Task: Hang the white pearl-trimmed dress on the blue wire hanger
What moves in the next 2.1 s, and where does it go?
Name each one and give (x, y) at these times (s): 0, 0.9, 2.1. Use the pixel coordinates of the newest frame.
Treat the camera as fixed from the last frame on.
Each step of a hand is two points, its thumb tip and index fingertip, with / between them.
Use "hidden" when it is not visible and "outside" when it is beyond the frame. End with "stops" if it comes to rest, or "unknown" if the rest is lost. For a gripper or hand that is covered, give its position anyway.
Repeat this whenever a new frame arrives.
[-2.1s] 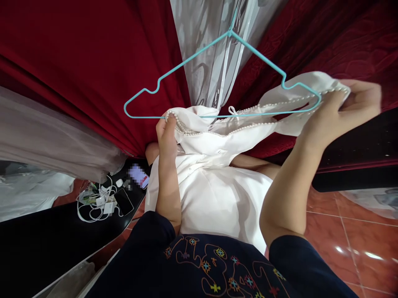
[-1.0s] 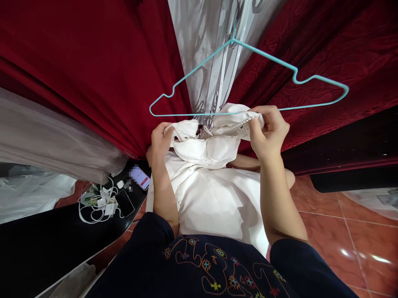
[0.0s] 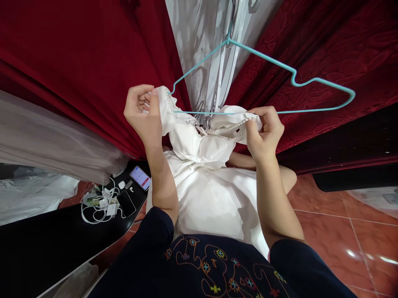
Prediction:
blue wire hanger: (231, 83) (228, 84) (216, 84)
left hand: (156, 88)/(154, 92) (170, 96)/(164, 98) (178, 113)/(183, 120)
right hand: (247, 117)/(244, 118) (242, 119)/(240, 119) (307, 83)/(311, 85)

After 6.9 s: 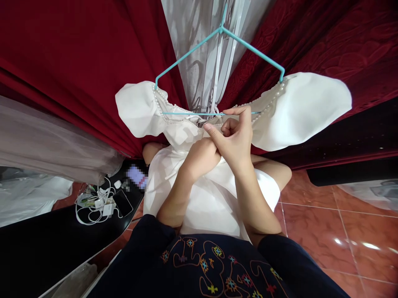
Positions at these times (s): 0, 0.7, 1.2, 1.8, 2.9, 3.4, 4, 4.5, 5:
white pearl-trimmed dress: (208, 180) (208, 170) (207, 167) (202, 171) (205, 167) (206, 171) (203, 168) (201, 169) (205, 168)
blue wire hanger: (220, 79) (221, 79) (225, 79) (218, 80) (229, 79) (229, 79) (229, 79) (227, 78) (222, 77)
right hand: (204, 126)/(224, 116) (218, 115)/(228, 117) (225, 112)/(234, 116) (217, 114)/(225, 117) (314, 93)/(309, 96) (250, 120)/(240, 113) (251, 109)/(254, 121) (243, 110)/(247, 125) (243, 117)/(242, 117)

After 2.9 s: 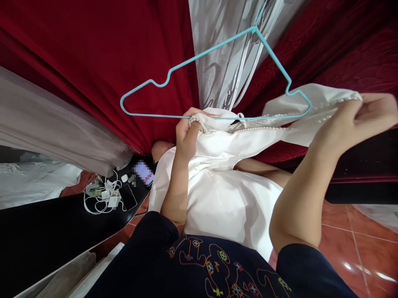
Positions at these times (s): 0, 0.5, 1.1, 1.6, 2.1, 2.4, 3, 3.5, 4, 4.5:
blue wire hanger: (233, 81) (233, 81) (233, 81) (257, 79) (250, 78) (244, 78) (242, 78) (242, 79) (248, 80) (252, 79)
left hand: (202, 116)/(208, 120) (208, 116)/(214, 119) (153, 114)/(157, 109) (195, 89)/(197, 74) (203, 105)/(209, 111) (199, 104)/(201, 116) (201, 104)/(201, 116) (201, 106)/(206, 114) (194, 110)/(191, 106) (144, 92)/(147, 88)
right hand: (343, 103)/(337, 105) (273, 125)/(261, 118) (273, 114)/(275, 127) (265, 114)/(267, 130) (264, 122)/(262, 122) (314, 121)/(317, 133) (321, 82)/(334, 95) (237, 117)/(236, 118) (238, 119)/(239, 124) (243, 115)/(244, 121)

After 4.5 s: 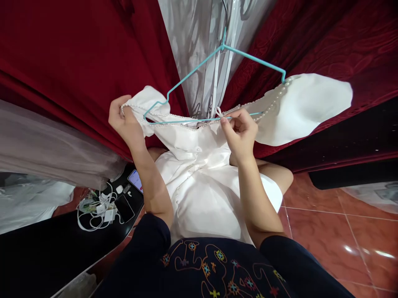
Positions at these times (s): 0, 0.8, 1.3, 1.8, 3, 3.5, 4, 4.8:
white pearl-trimmed dress: (204, 167) (203, 168) (207, 168) (207, 170) (201, 174) (207, 174) (208, 175) (209, 171)
blue wire hanger: (224, 87) (212, 88) (212, 88) (212, 88) (212, 88) (212, 88) (230, 87) (212, 88)
left hand: (131, 104)/(133, 100) (175, 119)/(180, 120) (173, 119)/(178, 122) (170, 121)/(177, 123) (137, 125)/(141, 121) (189, 111)/(191, 107) (188, 119)/(199, 112) (177, 113)/(176, 120)
right hand: (223, 118)/(226, 123) (251, 108)/(277, 93) (296, 85)/(287, 83) (287, 88)/(280, 98) (234, 121)/(234, 126) (236, 121)/(235, 126) (228, 126)/(229, 120) (296, 84)/(312, 70)

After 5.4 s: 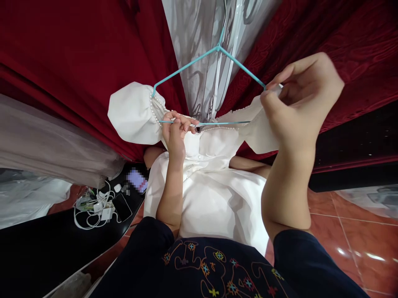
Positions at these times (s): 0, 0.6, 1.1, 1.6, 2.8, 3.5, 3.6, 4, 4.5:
white pearl-trimmed dress: (206, 170) (204, 168) (206, 170) (202, 174) (206, 171) (204, 180) (203, 183) (201, 182) (203, 178)
blue wire hanger: (214, 89) (220, 88) (223, 90) (216, 94) (212, 89) stops
left hand: (181, 113)/(178, 118) (191, 127)/(195, 131) (156, 100)/(154, 92) (172, 136)/(168, 128) (160, 122)/(168, 121) (169, 120)/(174, 121) stops
right hand: (263, 92)/(279, 87) (216, 135)/(216, 121) (224, 132)/(222, 121) (225, 127)/(218, 125) (306, 87)/(297, 91) (208, 151)/(212, 144) (206, 161)/(210, 159) (219, 164)/(223, 164) (227, 153)/(231, 152)

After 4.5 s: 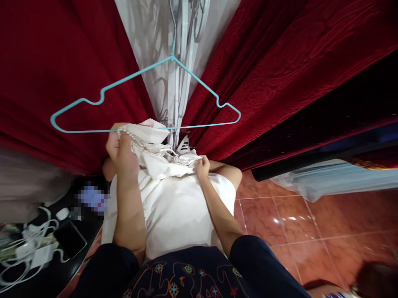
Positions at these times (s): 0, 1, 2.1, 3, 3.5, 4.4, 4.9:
blue wire hanger: (167, 98) (167, 98) (179, 99) (171, 101) (169, 100) (179, 100) (176, 100)
left hand: (126, 127)/(129, 130) (117, 136)/(118, 134) (142, 122)/(149, 131) (130, 124)/(137, 136) (133, 123)/(138, 135) (131, 127)/(124, 123) (69, 103)/(70, 92)
right hand: (193, 157)/(197, 156) (199, 128)/(202, 135) (197, 133)/(197, 131) (241, 113)/(250, 105) (205, 116)/(214, 104) (183, 131)/(186, 131) (178, 129)/(182, 130)

